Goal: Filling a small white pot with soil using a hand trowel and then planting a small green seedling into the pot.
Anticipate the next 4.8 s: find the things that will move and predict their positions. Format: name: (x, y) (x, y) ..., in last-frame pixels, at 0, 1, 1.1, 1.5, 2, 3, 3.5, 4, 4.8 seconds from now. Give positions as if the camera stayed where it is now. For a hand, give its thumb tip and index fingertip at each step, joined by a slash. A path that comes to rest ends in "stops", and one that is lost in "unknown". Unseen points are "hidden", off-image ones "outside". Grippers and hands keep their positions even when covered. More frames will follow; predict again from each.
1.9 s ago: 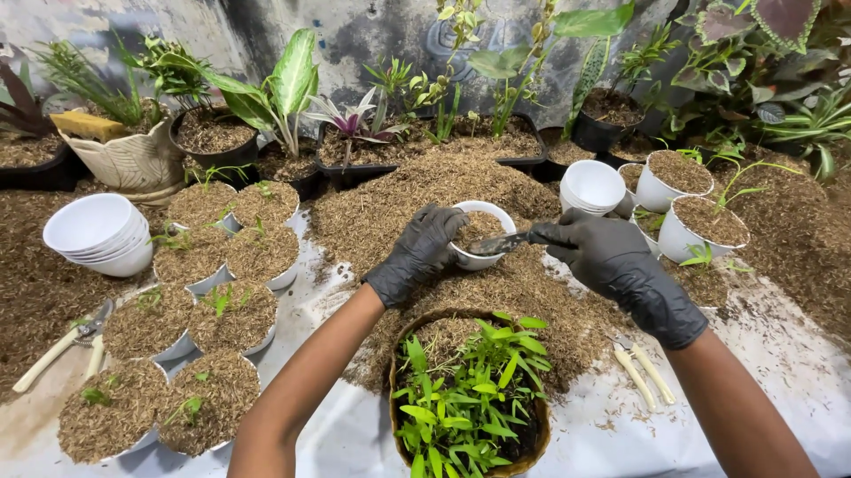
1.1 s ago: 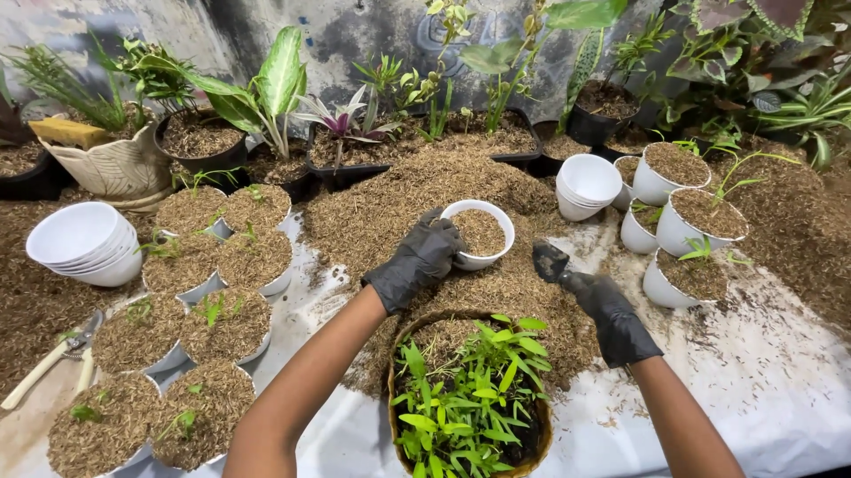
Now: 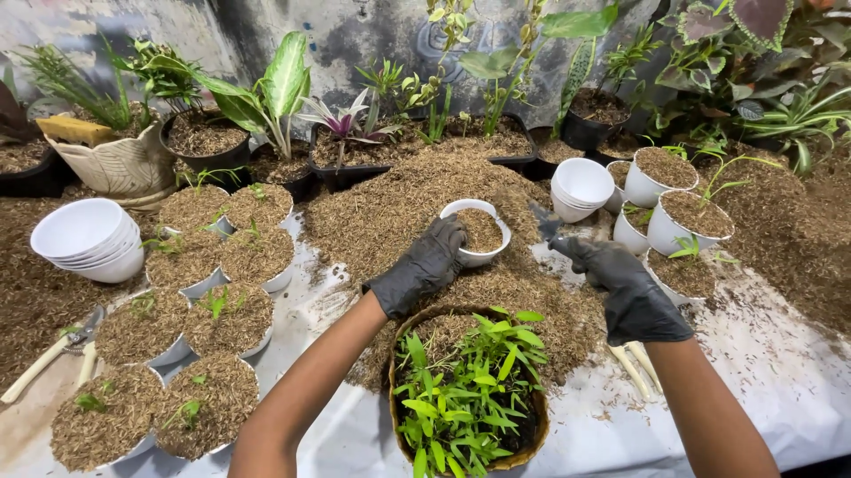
black hand trowel: (549, 228) (565, 234) (567, 238) (581, 265) (550, 271) (529, 220) (563, 226) (565, 267) (539, 263)
left hand: (458, 271)/(464, 236) (482, 270)/(493, 237) (462, 259)/(473, 236) (469, 269)/(466, 218) (485, 263)/(472, 206) (490, 261)/(458, 197) (499, 270)/(479, 218) (497, 269)/(490, 231) (485, 276)/(490, 234)
right hand: (570, 236)/(572, 251) (583, 255)/(592, 252) (587, 258)/(594, 256) (591, 277)/(598, 281) (560, 292)/(567, 289) (544, 242)/(551, 243) (578, 246)/(588, 246) (587, 285)/(586, 287) (507, 284)/(505, 276)

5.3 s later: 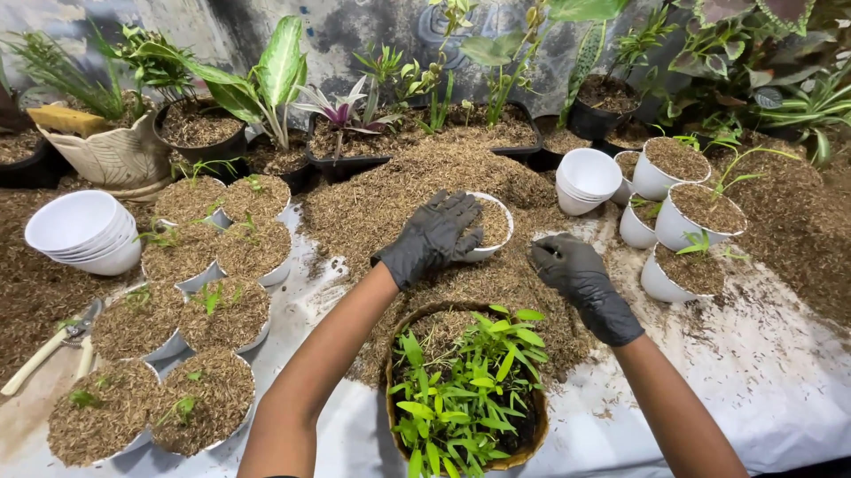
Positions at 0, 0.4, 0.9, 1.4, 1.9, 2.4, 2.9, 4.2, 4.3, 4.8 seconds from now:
small green seedling: hidden hidden hidden hidden hidden hidden (429, 305) (503, 191) (502, 192) (489, 197)
left hand: (483, 242)/(485, 211) (491, 236)/(496, 207) (493, 242)/(491, 215) (496, 239)/(494, 212) (496, 234)/(493, 214) (495, 234)/(493, 212) (496, 234)/(495, 211) (486, 235)/(476, 234) stops
right hand: (530, 258)/(532, 250) (520, 254)/(522, 252) (439, 320)/(435, 317) (436, 345)/(440, 336) (419, 344)/(425, 337) (435, 337)/(437, 327) (435, 309)/(434, 313) (498, 197)/(506, 185) (500, 196)/(505, 183) (488, 204)/(491, 189)

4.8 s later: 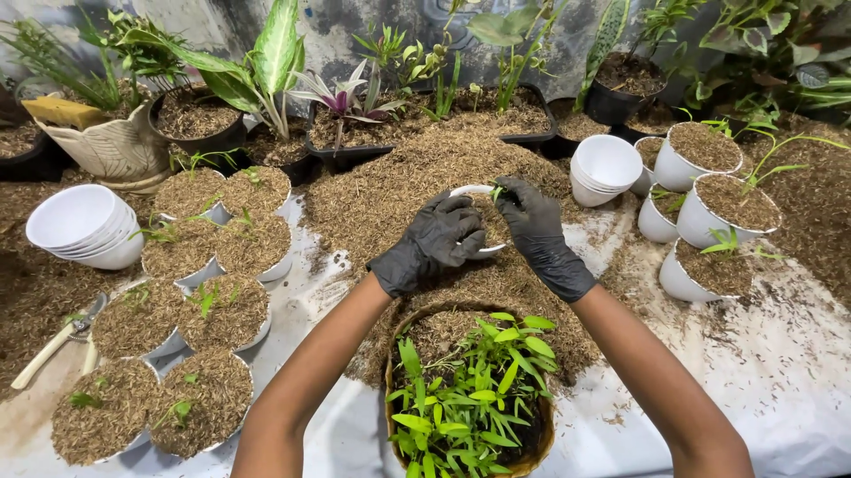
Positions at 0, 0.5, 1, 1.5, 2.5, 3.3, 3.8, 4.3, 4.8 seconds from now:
black hand trowel: (558, 265) (558, 265) (558, 265) (558, 265) (558, 265) (558, 265) (569, 270) (568, 266) (604, 267)
small green seedling: (496, 191) (479, 205) (490, 204) (495, 206) (494, 203) (496, 206) (510, 220) (512, 214) (491, 201)
left hand: (483, 238)/(476, 232) (483, 243)/(476, 230) (477, 242)/(473, 230) (479, 244)/(483, 230) (498, 219)/(492, 196) (497, 215)/(497, 189) (496, 220)/(507, 199) (508, 216)/(516, 198) (488, 196)/(489, 195)
right hand: (495, 198)/(498, 182) (482, 212)/(484, 198) (487, 214)/(488, 199) (487, 208)/(491, 195) (498, 210)/(501, 183) (571, 267)/(584, 256) (582, 313)/(594, 314) (585, 308)/(594, 309) (616, 285)/(626, 289)

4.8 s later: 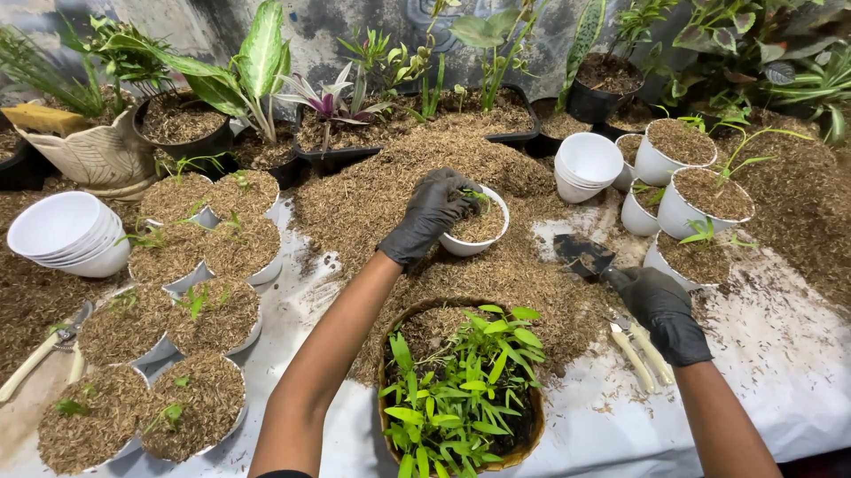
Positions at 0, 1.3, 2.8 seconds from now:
black hand trowel: (588, 260) (514, 194) (527, 222)
right hand: (600, 279)/(610, 283) (547, 211)/(558, 197) (559, 235)/(573, 228)

